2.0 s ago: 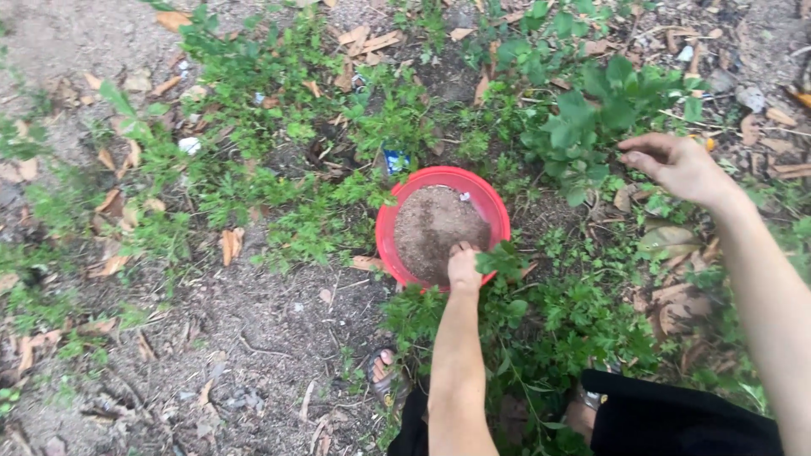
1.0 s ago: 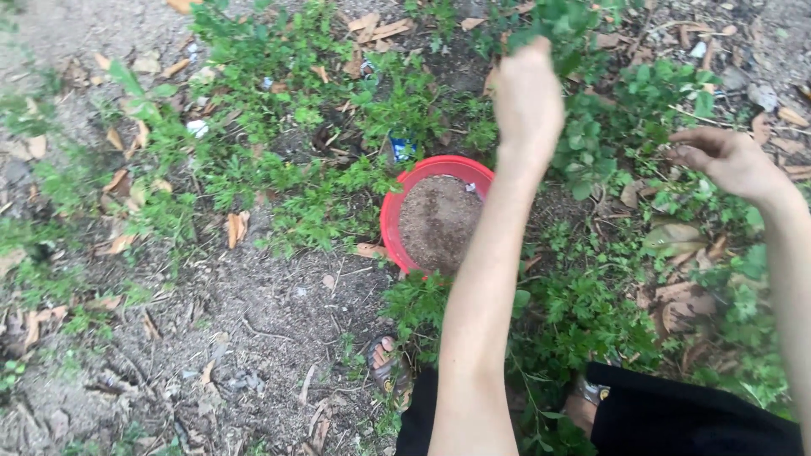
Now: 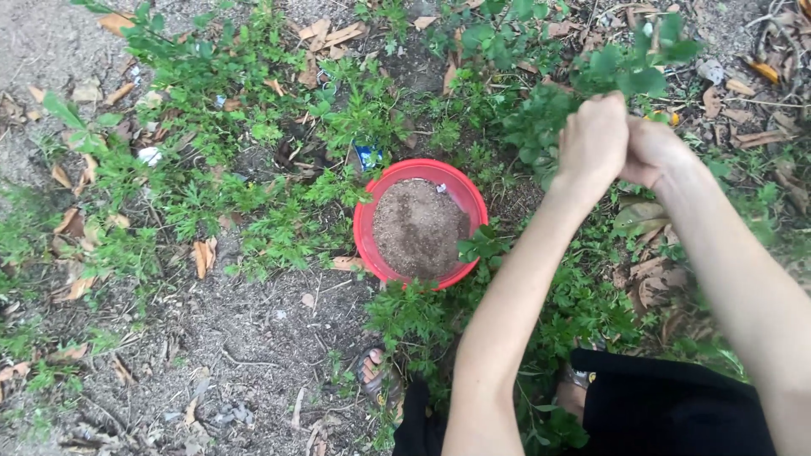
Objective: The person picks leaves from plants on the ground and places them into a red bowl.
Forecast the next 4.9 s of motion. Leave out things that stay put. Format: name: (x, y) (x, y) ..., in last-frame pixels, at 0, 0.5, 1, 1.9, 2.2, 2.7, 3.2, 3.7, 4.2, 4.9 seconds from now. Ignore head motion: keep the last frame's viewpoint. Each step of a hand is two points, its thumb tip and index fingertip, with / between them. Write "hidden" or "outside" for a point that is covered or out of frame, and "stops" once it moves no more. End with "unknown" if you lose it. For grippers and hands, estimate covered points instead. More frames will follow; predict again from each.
left hand: (609, 109)/(615, 121) (549, 126)/(549, 105) (549, 142)/(545, 110) (532, 145)/(531, 120) (499, 150)/(491, 126) (469, 173)/(459, 152) (467, 195)/(462, 178) (447, 224)/(445, 210) (451, 261)/(450, 263) (581, 113)/(596, 94)
right hand: (607, 112)/(585, 115) (678, 93)/(666, 95) (703, 76)/(687, 75) (599, 98)/(584, 99) (664, 81)/(640, 66) (619, 107)/(609, 90) (527, 184)/(516, 143) (572, 155)/(573, 125) (546, 160)/(540, 147) (611, 150)/(608, 139)

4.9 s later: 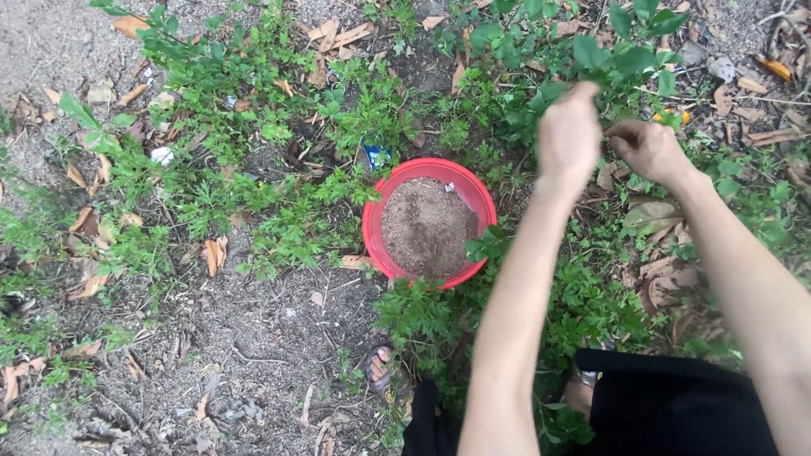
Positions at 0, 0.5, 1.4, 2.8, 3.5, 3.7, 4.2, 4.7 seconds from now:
red plastic bowl with sandy soil: (428, 223) (428, 223) (428, 223) (413, 231) (397, 250) stops
left hand: (584, 102)/(598, 83) (552, 112)/(568, 83) (497, 108)/(500, 92) (459, 275)/(454, 273) (422, 257)/(420, 258) (438, 213)/(442, 218) (563, 110)/(573, 114) (598, 109)/(601, 109)
right hand: (615, 141)/(612, 131) (609, 147)/(602, 136) (600, 152)/(593, 140) (577, 169)/(575, 154) (575, 173)/(576, 158) (582, 168)/(583, 156) (616, 156)/(611, 144) (611, 160)/(610, 144)

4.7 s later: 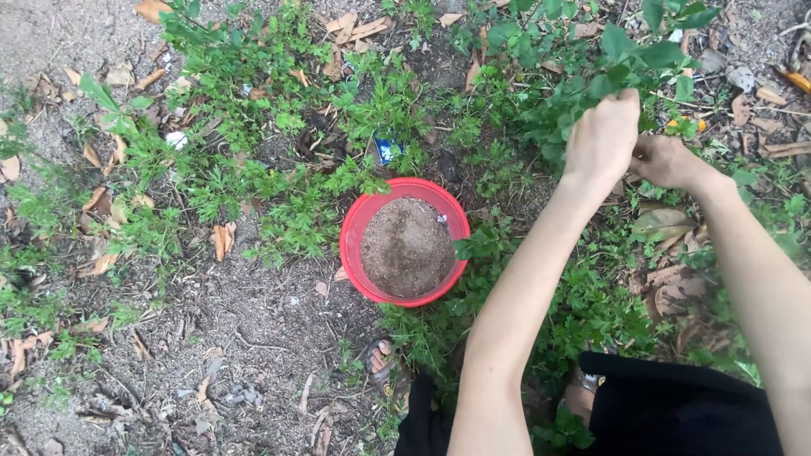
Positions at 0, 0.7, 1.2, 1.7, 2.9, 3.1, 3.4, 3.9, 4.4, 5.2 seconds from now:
left hand: (613, 108)/(616, 109) (602, 104)/(624, 82) (559, 109)/(571, 111) (500, 126)/(505, 125) (449, 243)/(448, 247) (449, 199)/(452, 202) (555, 149)/(568, 153) (477, 143)/(483, 146) (604, 117)/(625, 101) (547, 109)/(552, 105)
right hand: (623, 163)/(623, 147) (618, 165)/(613, 151) (608, 159)/(604, 144) (588, 161)/(582, 142) (584, 169)/(582, 149) (592, 166)/(588, 146) (597, 165)/(593, 144) (613, 167)/(608, 152) stops

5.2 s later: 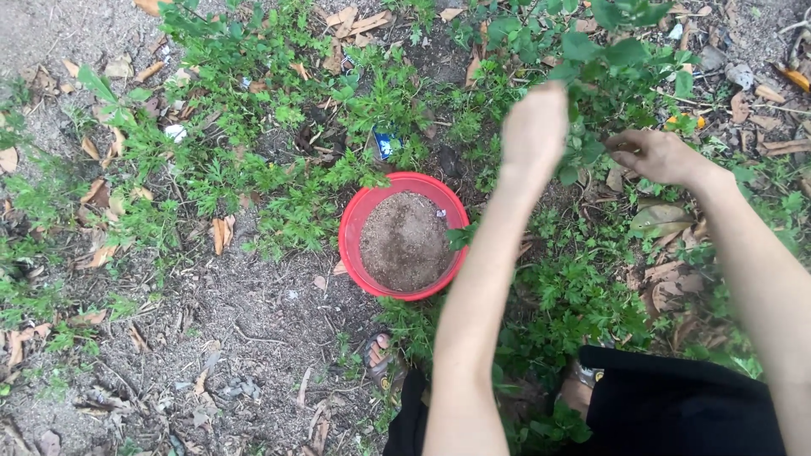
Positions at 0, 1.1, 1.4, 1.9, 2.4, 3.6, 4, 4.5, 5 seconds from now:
left hand: (547, 99)/(551, 96) (502, 190)/(504, 183) (458, 229)/(453, 228) (448, 221)/(450, 223) (618, 103)/(619, 109) (484, 129)/(490, 134) (603, 130)/(605, 128) (545, 133)/(553, 138) (550, 124)/(554, 126)
right hand: (613, 158)/(608, 144) (589, 165)/(588, 145) (590, 167)/(593, 144) (595, 166)/(598, 154) (611, 164)/(612, 156) (601, 167)/(604, 153) (609, 167)/(609, 145) (594, 146)/(584, 143) (618, 132)/(608, 131)

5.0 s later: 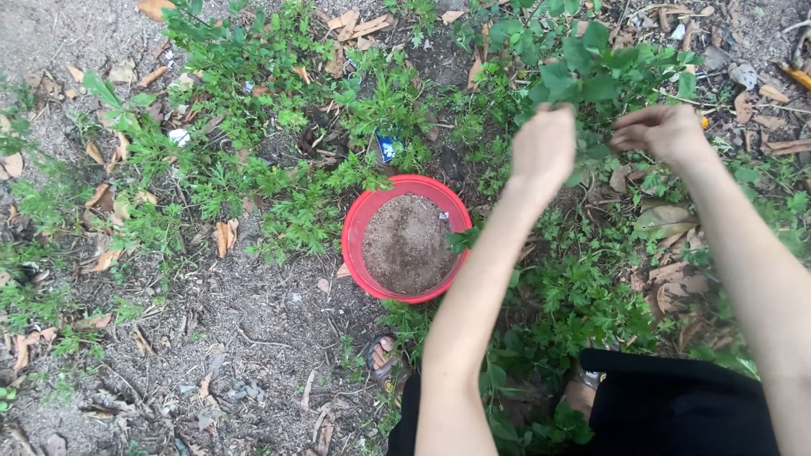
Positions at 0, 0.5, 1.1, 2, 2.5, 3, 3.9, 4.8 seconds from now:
left hand: (554, 120)/(559, 122) (507, 141)/(509, 131) (497, 161)/(502, 161) (445, 226)/(445, 227) (619, 90)/(633, 78) (500, 123)/(504, 127) (556, 122)/(568, 121) (595, 124)/(611, 102)
right hand: (623, 127)/(612, 127) (618, 100)/(600, 96) (595, 113)/(571, 100) (626, 146)/(619, 133) (621, 153)/(623, 142) (623, 155)/(619, 140) (616, 157)/(609, 145) (610, 156)/(610, 145)

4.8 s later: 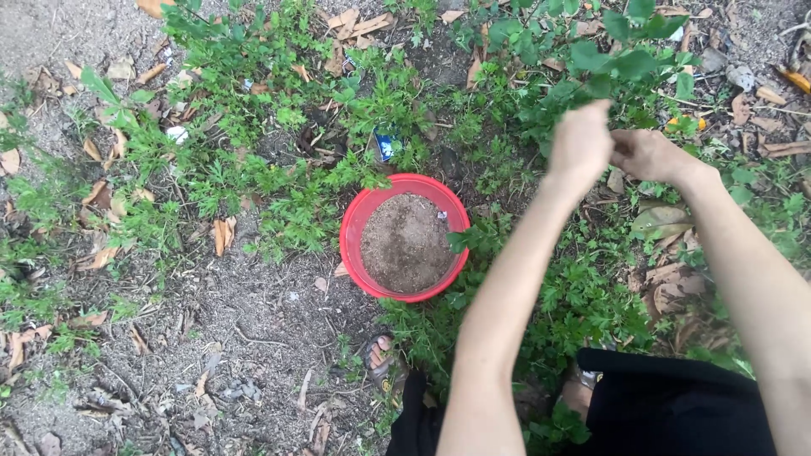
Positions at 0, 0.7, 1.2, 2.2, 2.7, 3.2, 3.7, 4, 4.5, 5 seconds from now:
left hand: (592, 124)/(607, 102) (515, 142)/(520, 144) (487, 169)/(487, 171) (461, 186)/(462, 189) (560, 101)/(562, 102) (574, 113)/(586, 116) (475, 116)/(479, 117) (588, 116)/(595, 124) (520, 117)/(523, 117) (490, 112)/(498, 118)
right hand: (606, 157)/(607, 146) (605, 159)/(595, 139) (604, 155)/(599, 141) (611, 161)/(606, 149) (609, 161)/(604, 147) (610, 161)/(608, 149) (616, 164)/(608, 152) (612, 166)/(609, 183) (620, 144)/(620, 143) (613, 162)/(606, 148)

